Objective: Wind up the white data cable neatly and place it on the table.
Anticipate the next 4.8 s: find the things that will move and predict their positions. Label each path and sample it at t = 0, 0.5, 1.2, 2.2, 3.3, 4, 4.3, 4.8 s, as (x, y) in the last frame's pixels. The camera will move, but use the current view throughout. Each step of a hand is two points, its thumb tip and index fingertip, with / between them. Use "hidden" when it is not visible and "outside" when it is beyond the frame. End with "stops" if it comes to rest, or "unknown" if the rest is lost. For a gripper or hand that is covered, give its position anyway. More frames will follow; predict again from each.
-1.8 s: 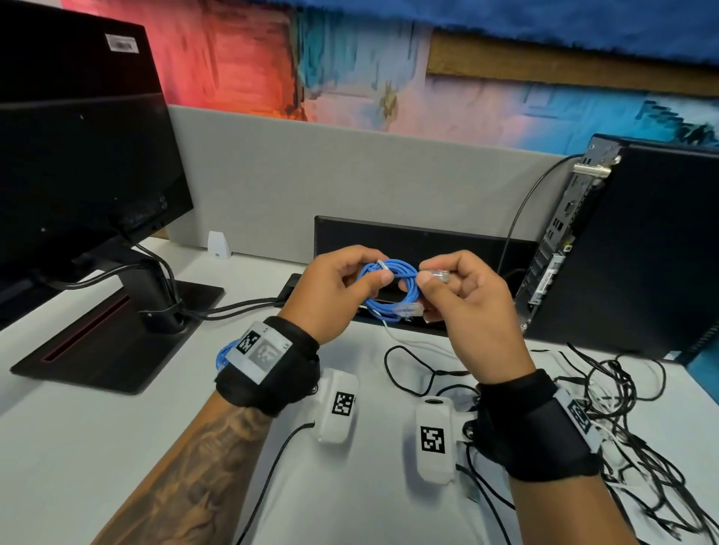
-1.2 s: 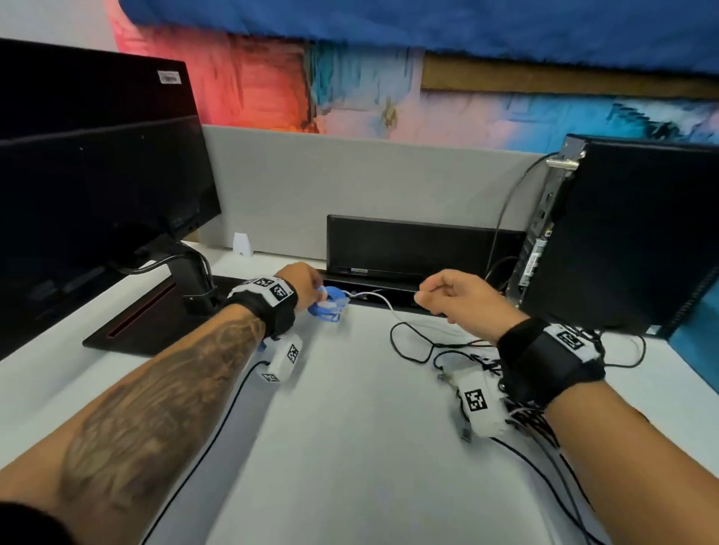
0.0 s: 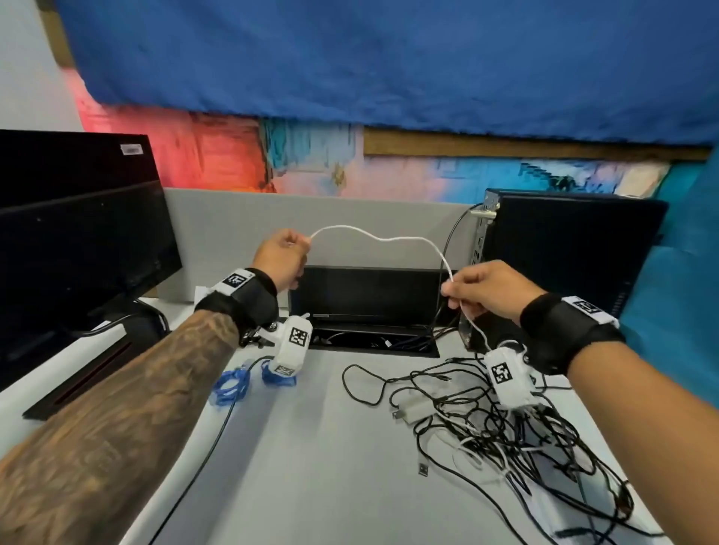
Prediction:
white USB data cable: (384, 238) (417, 254) (427, 204) (358, 347) (288, 363) (307, 357) (289, 361) (310, 376)
left hand: (305, 240)/(303, 247) (442, 317)/(445, 299) (346, 249)/(359, 255) (350, 346)/(369, 357) (320, 348)/(333, 346) (338, 360)/(360, 375) (303, 347)/(318, 339) (336, 370)/(348, 388)
right hand: (443, 288)/(448, 301) (446, 172)/(437, 183) (399, 267)/(399, 293) (367, 341)/(364, 330) (355, 351)/(346, 365) (362, 327)/(354, 339) (328, 385)/(341, 409) (352, 386)/(349, 398)

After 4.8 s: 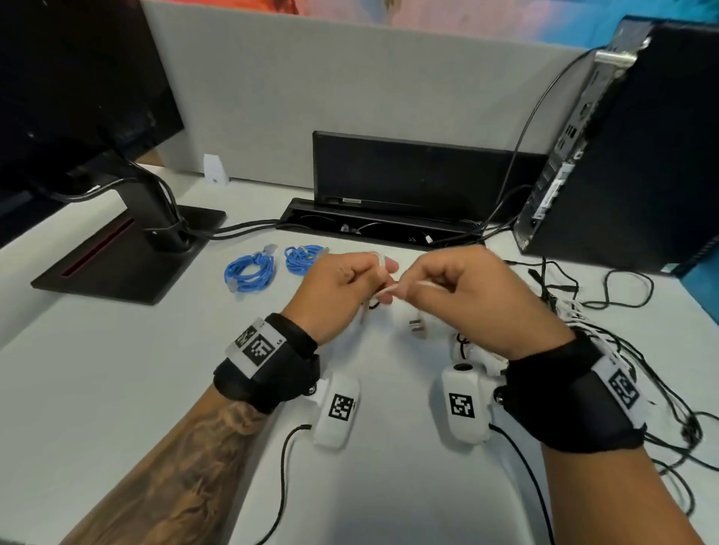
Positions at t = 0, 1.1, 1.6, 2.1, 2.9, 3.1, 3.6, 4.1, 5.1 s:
white USB data cable: (382, 287) (384, 284) (342, 258) (383, 278) (371, 282) (377, 284) (379, 281) (390, 268) (399, 306)
left hand: (379, 266)/(391, 288) (373, 257)/(396, 274) (336, 227)/(354, 227) (370, 239)/(361, 277) (356, 241)/(364, 276) (366, 247)/(370, 281) (359, 241)/(394, 258) (381, 265)/(396, 260) (399, 286)/(415, 290)
right hand: (402, 289)/(398, 303) (432, 239)/(423, 253) (375, 301)/(399, 323) (400, 263)/(382, 273) (407, 267)/(396, 272) (411, 262)/(404, 255) (392, 270)/(380, 253) (389, 256)/(390, 253) (434, 233)/(420, 246)

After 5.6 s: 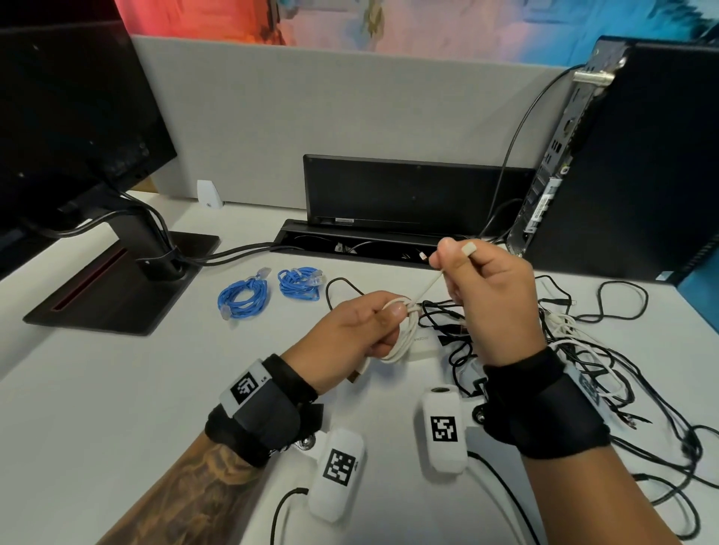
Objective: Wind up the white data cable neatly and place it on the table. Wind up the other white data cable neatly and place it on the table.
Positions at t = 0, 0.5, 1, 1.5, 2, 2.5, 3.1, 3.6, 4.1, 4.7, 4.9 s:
white USB data cable: (402, 327) (352, 296) (363, 301) (366, 309) (361, 301) (278, 357) (282, 369) (285, 382) stops
white USB data cable: (573, 343) (573, 343) (573, 343) (573, 343) (573, 343) (570, 346) (568, 348) (590, 268) (586, 233) (541, 237) (509, 207)
left hand: (399, 305)/(413, 317) (360, 277)/(374, 278) (366, 283)/(380, 274) (361, 293)/(375, 264) (355, 283)/(361, 267) (279, 323)/(280, 322) (450, 269)/(444, 255) (550, 305)/(535, 302) (569, 202)/(544, 215) (497, 164)/(507, 185) (417, 99)/(436, 114)
right hand: (448, 235)/(432, 262) (401, 280)/(390, 282) (383, 286)/(375, 290) (382, 296)/(387, 303) (395, 280)/(399, 282) (405, 291)/(403, 291) (560, 326)/(557, 315) (603, 227)/(609, 231) (556, 176)/(554, 171) (552, 182)/(546, 193) (563, 255)/(563, 271)

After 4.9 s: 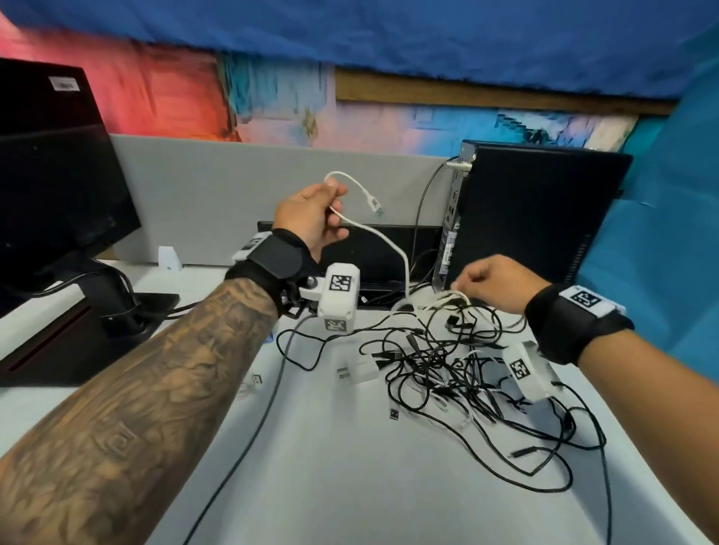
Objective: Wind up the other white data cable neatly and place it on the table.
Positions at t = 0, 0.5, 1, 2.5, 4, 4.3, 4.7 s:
white USB data cable: (395, 249) (389, 246) (399, 254) (343, 293) (315, 312) (326, 287) (346, 283)
left hand: (336, 183)/(349, 192) (344, 157)/(357, 168) (383, 205)/(378, 207) (365, 222)/(368, 249) (301, 247)/(308, 235) (310, 242)/(319, 232) (340, 258)/(350, 274)
right hand: (455, 285)/(457, 297) (401, 284)/(396, 290) (407, 230)/(403, 249) (382, 238)/(374, 262) (321, 327)/(314, 344) (328, 296)/(334, 316) (361, 240)/(356, 248)

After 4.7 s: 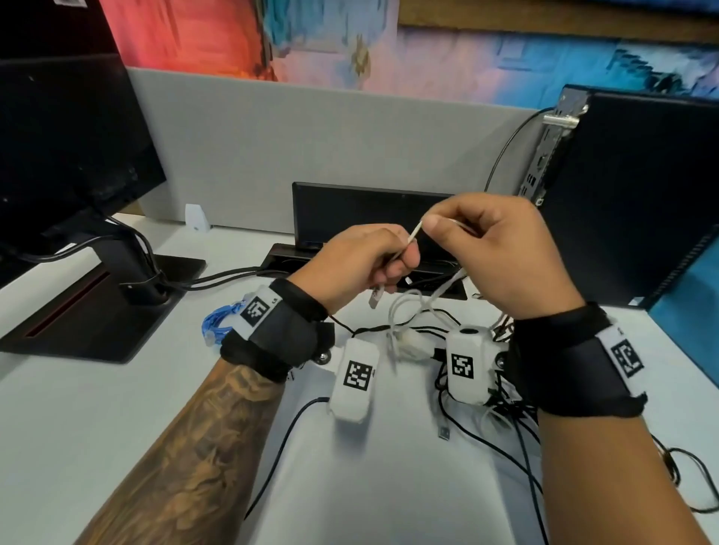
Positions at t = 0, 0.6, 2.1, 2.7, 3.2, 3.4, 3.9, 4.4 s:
white USB data cable: (409, 281) (377, 273) (418, 218) (349, 242) (388, 238) (384, 241) (336, 238) (370, 231)
left hand: (399, 242)/(411, 264) (344, 201)/(360, 190) (370, 224)/(349, 259) (288, 182)/(296, 169) (370, 236)/(387, 256) (377, 243)/(397, 258) (334, 211)/(347, 207) (355, 210)/(373, 217)
right hand: (429, 220)/(423, 231) (374, 275)/(364, 276) (434, 223)/(433, 221) (388, 274)/(407, 304) (425, 215)/(408, 219) (419, 232)/(403, 230) (357, 272)/(357, 293) (398, 240)/(379, 241)

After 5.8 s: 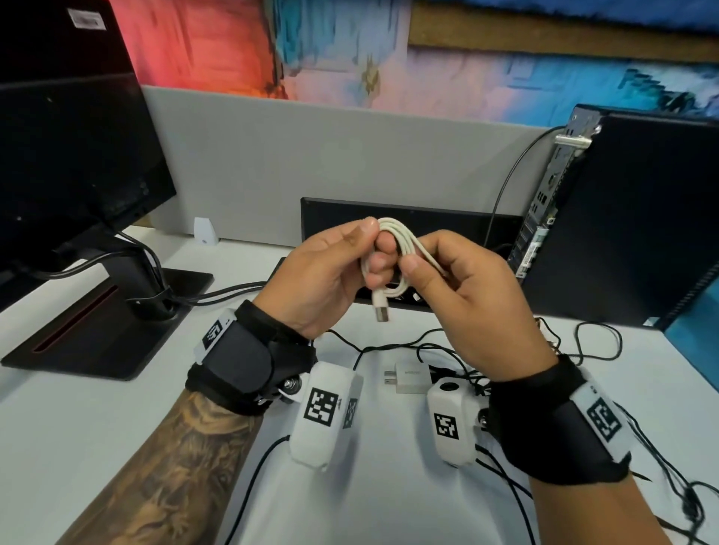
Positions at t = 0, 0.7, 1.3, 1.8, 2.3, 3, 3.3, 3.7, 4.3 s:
white USB data cable: (392, 256) (394, 277) (402, 261) (419, 281) (386, 279) (402, 298) (426, 297) (398, 261) (397, 274)
left hand: (372, 221)/(392, 250) (377, 238)/(387, 270) (388, 234)/(404, 255) (418, 281)/(430, 258) (403, 275)/(402, 278) (407, 265)/(415, 288) (421, 278)/(440, 286) (394, 239)/(411, 233) (388, 257)/(407, 219)
right hand: (407, 259)/(397, 267) (423, 262)/(408, 240) (391, 261)/(407, 227) (444, 238)/(427, 249) (399, 264)/(394, 269) (441, 235)/(421, 249) (503, 214)/(476, 224) (436, 250)/(427, 240) (396, 274)/(388, 272)

